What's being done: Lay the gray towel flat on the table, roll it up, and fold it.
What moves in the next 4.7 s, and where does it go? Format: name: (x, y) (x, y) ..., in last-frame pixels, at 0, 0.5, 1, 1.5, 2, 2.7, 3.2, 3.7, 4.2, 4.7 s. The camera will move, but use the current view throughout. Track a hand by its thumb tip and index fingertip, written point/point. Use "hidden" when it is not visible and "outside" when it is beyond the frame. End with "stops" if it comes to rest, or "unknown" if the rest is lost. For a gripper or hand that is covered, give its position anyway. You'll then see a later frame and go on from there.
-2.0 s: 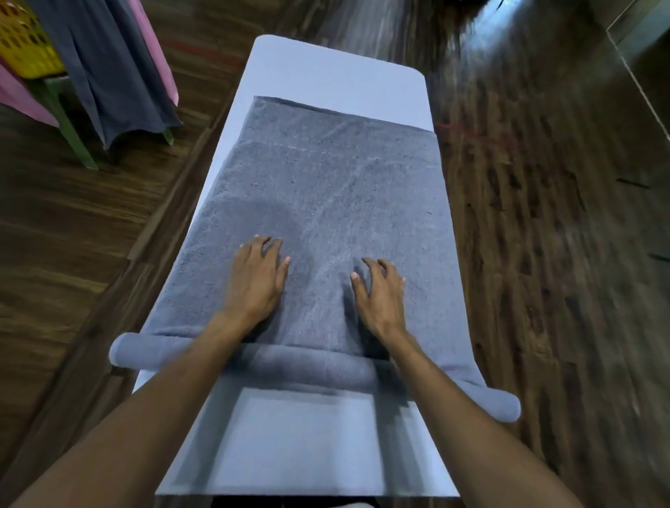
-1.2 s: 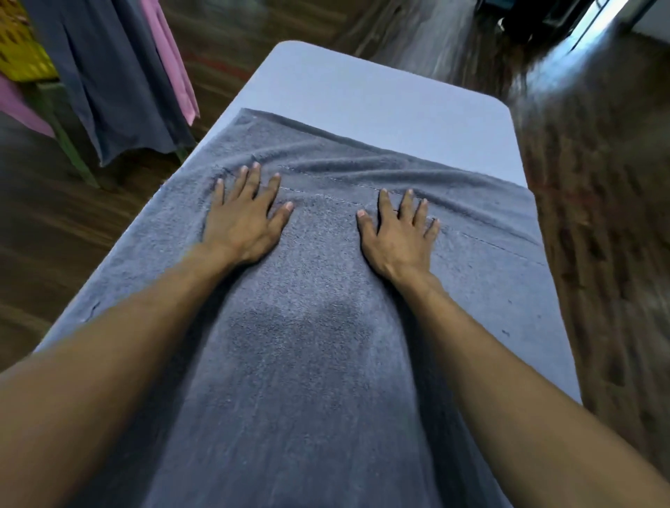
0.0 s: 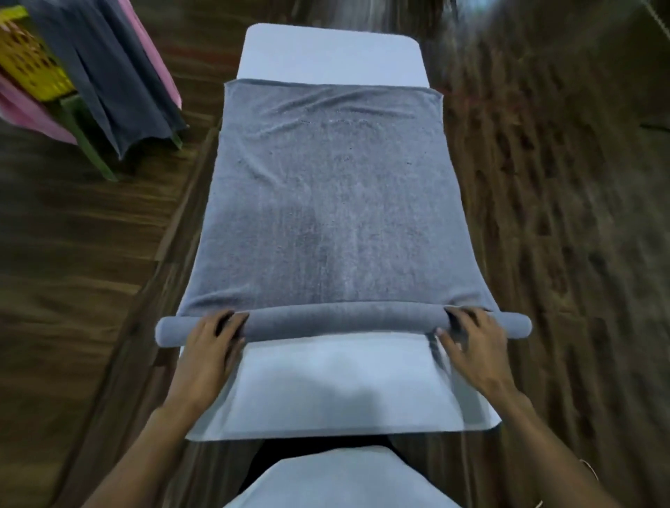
gray towel: (333, 215) (333, 234) (336, 234) (334, 234) (336, 233) (335, 233) (335, 223) (333, 236) (333, 225) (330, 241)
left hand: (242, 338)/(242, 318) (220, 354)/(238, 331) (220, 360)/(218, 335) (213, 355)/(224, 332) (218, 357)/(214, 329) (214, 323)/(220, 309) (225, 322)/(230, 297) (225, 313)/(231, 299) (235, 312)/(235, 290) (229, 315)/(236, 303)
right hand: (441, 330)/(450, 312) (459, 353)/(450, 341) (454, 362)/(460, 343) (464, 347)/(452, 330) (456, 356)/(463, 329) (465, 320)/(458, 307) (456, 319)/(457, 301) (461, 322)/(451, 304) (446, 319)/(450, 302) (451, 321)/(445, 309)

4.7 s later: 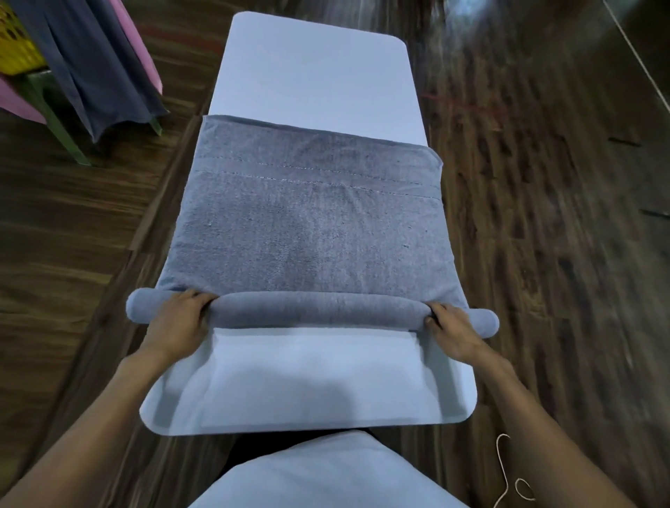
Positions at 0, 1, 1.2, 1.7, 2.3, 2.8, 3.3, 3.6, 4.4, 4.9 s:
gray towel: (312, 233) (313, 238) (313, 229) (313, 226) (314, 238) (314, 238) (315, 248) (313, 246) (317, 262) (317, 278)
left hand: (206, 304)/(214, 292) (204, 309)/(214, 291) (207, 284)/(212, 273) (218, 287)/(219, 270) (210, 283)/(213, 276) (213, 295)/(219, 278) (215, 286)/(215, 277) (220, 291)/(220, 267) (221, 304)/(218, 276) (212, 303)/(220, 286)
right hand: (427, 315)/(422, 304) (420, 311)/(415, 298) (422, 297)/(425, 285) (415, 295)/(418, 279) (424, 298)/(426, 286) (415, 305)/(415, 292) (416, 297)/(423, 289) (409, 303)/(416, 286) (406, 314)/(418, 290) (413, 313)/(412, 298)

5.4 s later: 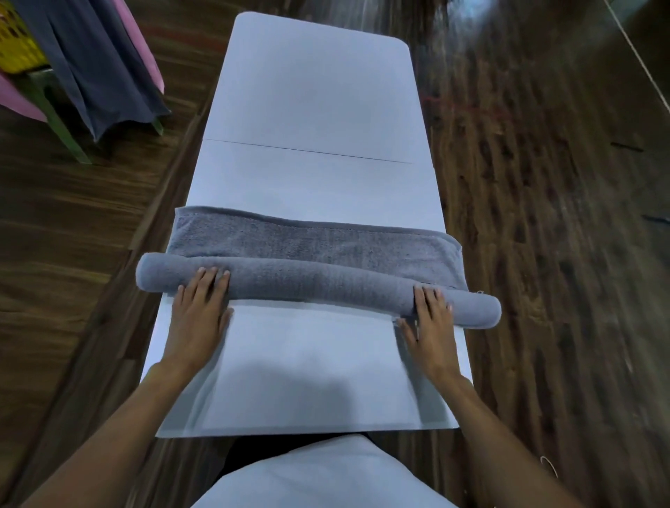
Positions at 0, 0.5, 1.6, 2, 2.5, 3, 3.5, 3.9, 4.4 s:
gray towel: (317, 272) (317, 295) (314, 304) (317, 289) (325, 264) (309, 310) (321, 308) (263, 288) (18, 241)
left hand: (223, 303)/(220, 273) (213, 302)/(219, 287) (215, 299)/(219, 277) (211, 294)/(212, 261) (286, 310)/(264, 308) (311, 331)/(300, 349) (315, 316)/(302, 346) (231, 322)/(221, 326) outside
right hand: (405, 314)/(417, 289) (414, 318)/(410, 306) (417, 305)/(416, 290) (418, 294)/(429, 280) (346, 311)/(368, 287) (322, 338)/(335, 317) (303, 354)/(365, 306) (256, 323)/(305, 283) (21, 271)/(83, 229)

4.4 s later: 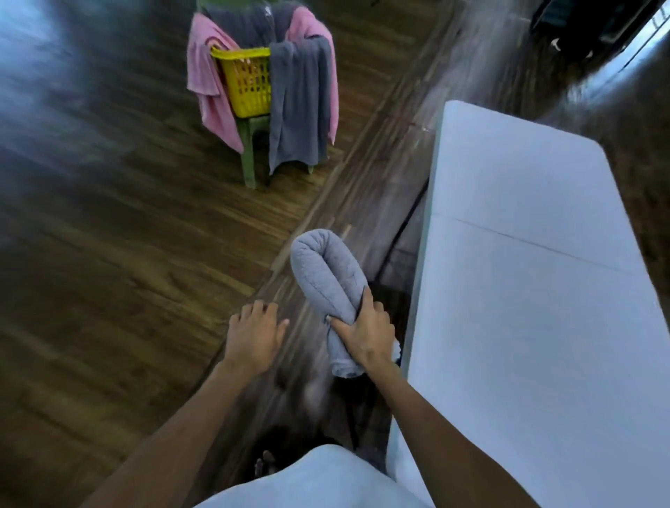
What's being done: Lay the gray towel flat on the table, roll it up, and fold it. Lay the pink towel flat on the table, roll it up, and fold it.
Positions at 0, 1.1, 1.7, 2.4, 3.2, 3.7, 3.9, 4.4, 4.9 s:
gray towel: (333, 288) (262, 33) (261, 22) (267, 73) (253, 56) stops
pink towel: (209, 82) (209, 82) (209, 82) (214, 96) (225, 74) (203, 39) (181, 29) (169, 46) (285, 82)
left hand: (284, 319)/(272, 314) (238, 55)/(234, 58) (229, 36)/(226, 35) (233, 46)/(231, 44) outside/(209, 1) outside outside outside outside/(281, 6)
right hand: (325, 312)/(364, 284) (256, 40)/(281, 43) (257, 23)/(274, 35) (258, 84)/(278, 81) (236, 14)/(236, 18) outside outside outside outside

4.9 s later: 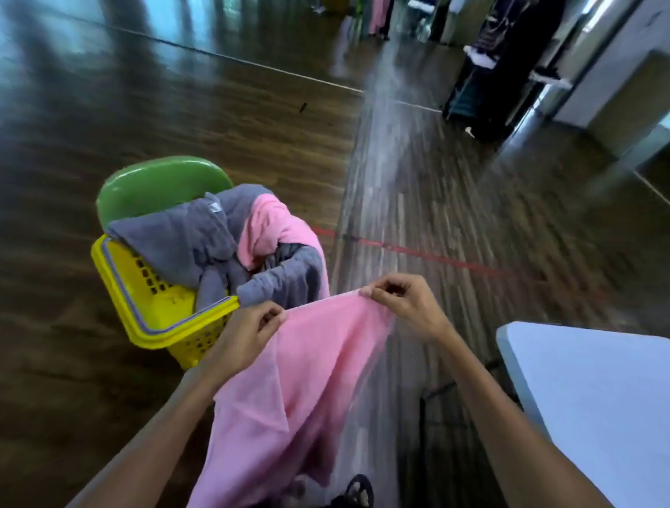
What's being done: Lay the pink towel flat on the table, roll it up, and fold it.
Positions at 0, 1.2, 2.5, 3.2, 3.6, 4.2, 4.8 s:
pink towel: (291, 393) (467, 248) (472, 253) (476, 249) (479, 253) stops
left hand: (289, 315)/(287, 323) (444, 203)/(446, 205) (519, 203)/(507, 207) (511, 202)/(507, 206) (502, 209)/(493, 215) (494, 199)/(479, 211) (497, 207)/(482, 215)
right hand: (365, 293)/(367, 298) (564, 201)/(563, 204) (516, 197)/(516, 200) (519, 216)/(512, 210) (529, 216)/(525, 219) (557, 222)/(554, 221) (547, 217)/(548, 220)

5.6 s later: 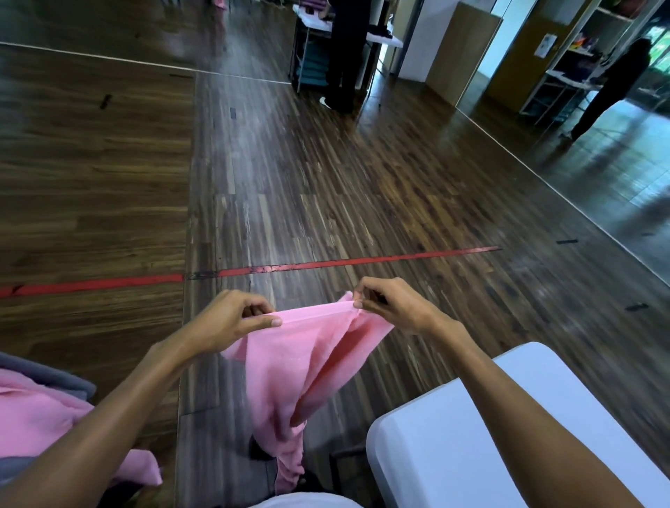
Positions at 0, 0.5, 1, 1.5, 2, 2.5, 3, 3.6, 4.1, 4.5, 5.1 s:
pink towel: (301, 364) (299, 373) (305, 390) (378, 385) (431, 367) (450, 389) (486, 422) outside outside outside outside
left hand: (285, 323)/(276, 323) (264, 341)/(255, 341) (290, 362)/(285, 365) (353, 370)/(352, 375) (394, 402)/(392, 402) (393, 451)/(395, 439) outside outside outside outside unknown
right hand: (355, 302)/(359, 302) (370, 314)/(375, 316) (395, 363)/(394, 354) (501, 344)/(494, 347) (547, 329)/(545, 328) (565, 362)/(560, 359) (619, 425)/(613, 419) outside outside outside outside

